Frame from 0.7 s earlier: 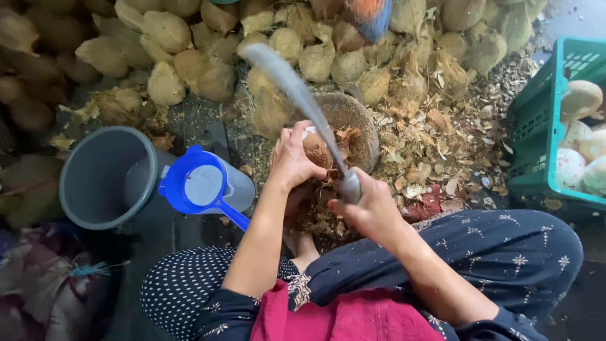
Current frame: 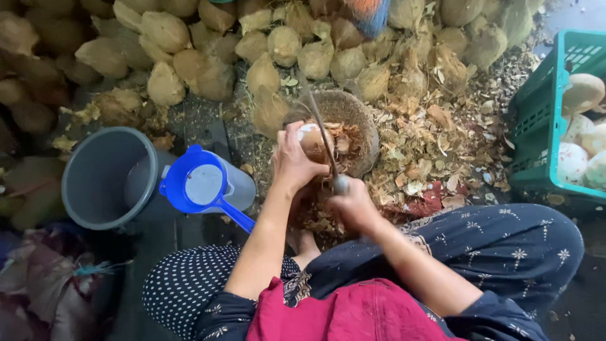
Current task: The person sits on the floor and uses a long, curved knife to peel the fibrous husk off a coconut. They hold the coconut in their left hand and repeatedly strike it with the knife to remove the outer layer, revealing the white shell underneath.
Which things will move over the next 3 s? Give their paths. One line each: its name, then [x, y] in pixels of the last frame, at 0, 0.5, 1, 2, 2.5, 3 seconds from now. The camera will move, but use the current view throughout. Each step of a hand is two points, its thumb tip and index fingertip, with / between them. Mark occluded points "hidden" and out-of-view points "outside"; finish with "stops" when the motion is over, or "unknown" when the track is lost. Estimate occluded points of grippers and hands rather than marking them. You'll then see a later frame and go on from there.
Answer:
long curved knife: [323, 133] [284, 168] [341, 156] [350, 159] [353, 138] [358, 152]
partly peeled brown and white coconut: [314, 144] [312, 144] [312, 151] [318, 150] [328, 144] [324, 148]
left hand: [328, 172]/[303, 125] [329, 176]/[303, 131] [318, 176]/[310, 122] [335, 170]/[312, 126] [339, 168]/[323, 121] [327, 174]/[322, 123]
right hand: [330, 204]/[334, 197] [328, 205]/[338, 198] [349, 207]/[355, 200] [351, 202]/[357, 200] [355, 199]/[360, 188] [350, 198]/[360, 191]

